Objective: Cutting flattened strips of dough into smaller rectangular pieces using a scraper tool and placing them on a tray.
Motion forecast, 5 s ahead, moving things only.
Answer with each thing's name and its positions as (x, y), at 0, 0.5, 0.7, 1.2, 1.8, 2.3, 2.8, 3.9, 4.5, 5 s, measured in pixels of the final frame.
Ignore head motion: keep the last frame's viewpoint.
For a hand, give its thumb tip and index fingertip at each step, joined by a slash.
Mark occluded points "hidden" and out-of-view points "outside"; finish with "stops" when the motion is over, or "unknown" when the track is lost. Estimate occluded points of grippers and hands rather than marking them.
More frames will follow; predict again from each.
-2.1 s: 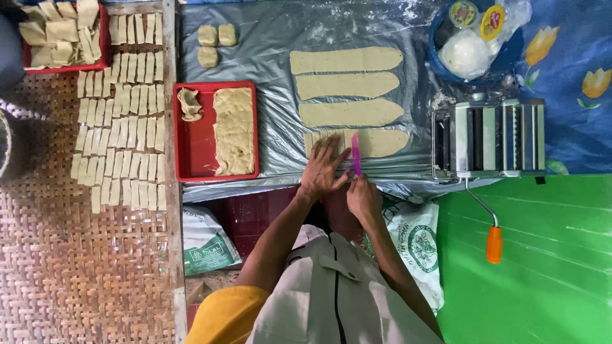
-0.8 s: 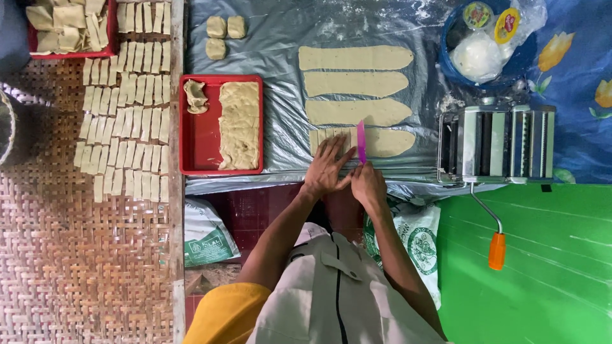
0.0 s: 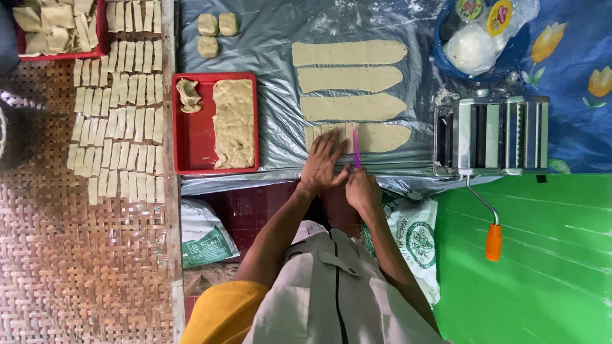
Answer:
pink plastic scraper: (357, 153) (358, 170) (360, 157) (357, 144) (358, 151) (360, 172) (364, 142) (360, 142) (359, 143) (362, 169)
right hand: (352, 174)/(353, 180) (357, 189)/(357, 197) (357, 173)/(358, 184) (357, 161)/(358, 168) (357, 168)/(356, 179) (359, 191)/(360, 199) (362, 159)/(366, 167) (360, 158)/(359, 166) (355, 162)/(357, 170) (361, 186)/(360, 197)

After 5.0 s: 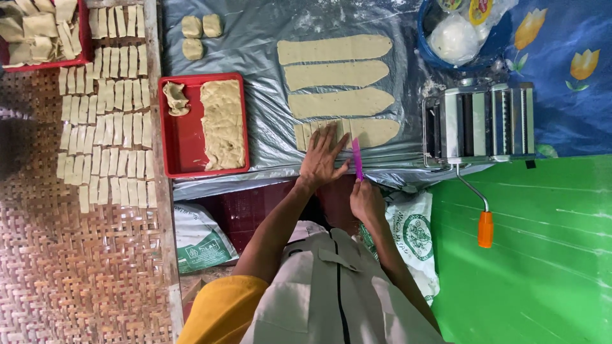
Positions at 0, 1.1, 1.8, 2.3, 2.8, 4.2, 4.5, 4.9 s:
pink plastic scraper: (358, 164) (362, 140) (360, 139) (361, 139) (372, 161) (369, 139) (369, 137) (373, 158)
right hand: (357, 181)/(358, 193) (363, 155)/(363, 164) (360, 154)/(361, 162) (360, 157)/(361, 166) (369, 185)/(372, 186) (369, 156)/(369, 162) (367, 153)/(367, 161) (372, 174)/(372, 181)

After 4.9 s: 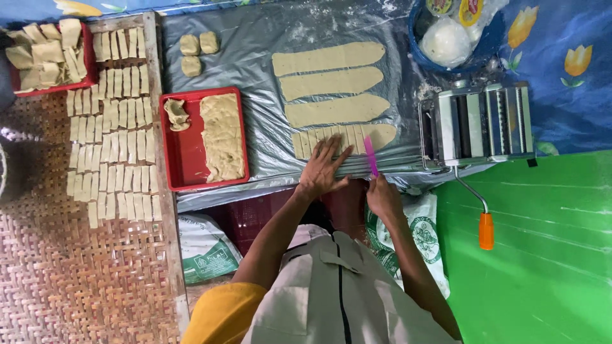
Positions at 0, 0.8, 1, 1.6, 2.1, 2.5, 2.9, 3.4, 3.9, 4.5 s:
pink plastic scraper: (372, 161) (379, 144) (379, 141) (377, 141) (376, 142) (375, 140) (382, 165) (389, 144) (385, 143) (383, 141)
right hand: (372, 178)/(373, 185) (378, 159)/(381, 170) (380, 158)/(382, 167) (378, 158)/(381, 166) (378, 158)/(380, 168) (376, 155)/(377, 165) (383, 180)/(382, 192) (389, 158)/(390, 169) (386, 156)/(388, 165) (378, 159)/(385, 165)

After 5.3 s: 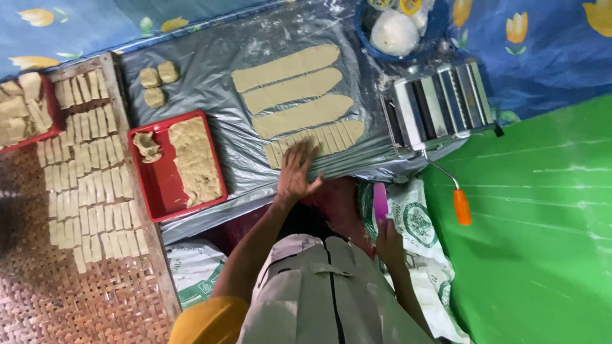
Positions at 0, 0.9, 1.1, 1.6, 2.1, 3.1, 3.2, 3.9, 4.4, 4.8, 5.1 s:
pink plastic scraper: (381, 206) (357, 133) (357, 132) (358, 128) (375, 186) (358, 194) (362, 199) (311, 209) (296, 165) (277, 148) (269, 135)
rounded dough offcut: (357, 128) (357, 128) (357, 128) (357, 128) (351, 115) (196, 161) (176, 156) (156, 150) hidden hidden hidden
left hand: (326, 173)/(319, 147) (346, 164)/(346, 152) (344, 167)/(344, 153) (350, 179)/(348, 165) (358, 131)/(360, 114) (200, 159)/(199, 152) (178, 163)/(174, 151) (158, 158)/(160, 156) (158, 164)/(161, 162) (165, 163)/(164, 158) (226, 157)/(231, 144)
right hand: (380, 222)/(380, 227) (360, 152)/(363, 152) (359, 150)/(363, 154) (361, 147)/(362, 149) (382, 202)/(385, 209) (358, 205)/(360, 200) (360, 210)/(365, 214) (314, 224)/(323, 226) (295, 181)/(296, 188) (272, 161)/(283, 165) (267, 149)/(277, 153)

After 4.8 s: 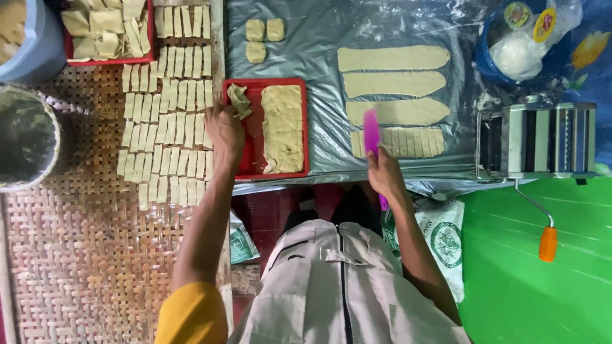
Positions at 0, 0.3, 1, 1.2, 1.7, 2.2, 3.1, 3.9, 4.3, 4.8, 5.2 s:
pink plastic scraper: (372, 140) (360, 124) (354, 121) (353, 121) (356, 134) (358, 140) (394, 174) (390, 170) (372, 166) (356, 159) (372, 142)
thin dough offcut: hidden hidden hidden hidden (346, 116) (346, 116) (348, 123) (342, 128) (255, 130) (231, 114) (231, 108)
left hand: (235, 121)/(236, 115) (313, 135)/(321, 123) (341, 128)/(348, 115) (342, 128)/(348, 115) (342, 129)/(347, 115) (344, 131)/(346, 116) (347, 129)/(345, 120) (345, 130)/(340, 129) (256, 134)/(253, 135) (238, 111)/(235, 112) (233, 114)/(224, 94)
right hand: (366, 153)/(369, 158) (355, 138)/(358, 143) (354, 135)/(356, 141) (350, 138)/(353, 144) (355, 152)/(354, 163) (357, 159)/(359, 171) (392, 182)/(387, 193) (388, 181)/(383, 190) (374, 179)/(369, 189) (359, 173)/(355, 182) (375, 151)/(373, 165)

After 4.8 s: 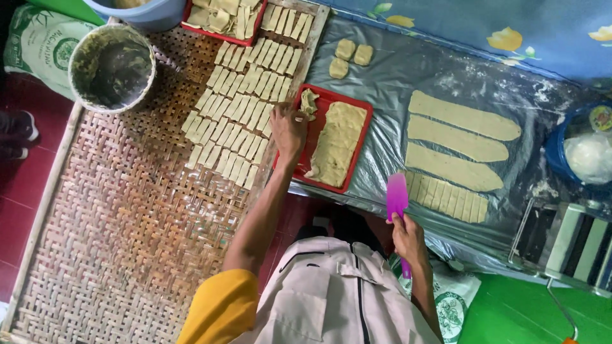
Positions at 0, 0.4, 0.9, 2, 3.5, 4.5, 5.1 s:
pink plastic scraper: (398, 203) (420, 193) (415, 177) (410, 173) (404, 196) (412, 177) (412, 177)
left hand: (307, 118)/(304, 117) (301, 118)/(301, 99) (302, 117)/(310, 103) (402, 170)/(411, 158) (397, 176)/(407, 159) (405, 186)/(410, 163) (406, 185)/(410, 163)
right hand: (395, 217)/(387, 223) (420, 202)/(412, 214) (412, 188)/(410, 199) (406, 185)/(405, 194) (399, 208)/(398, 219) (409, 190)/(408, 197) (400, 190)/(405, 199)

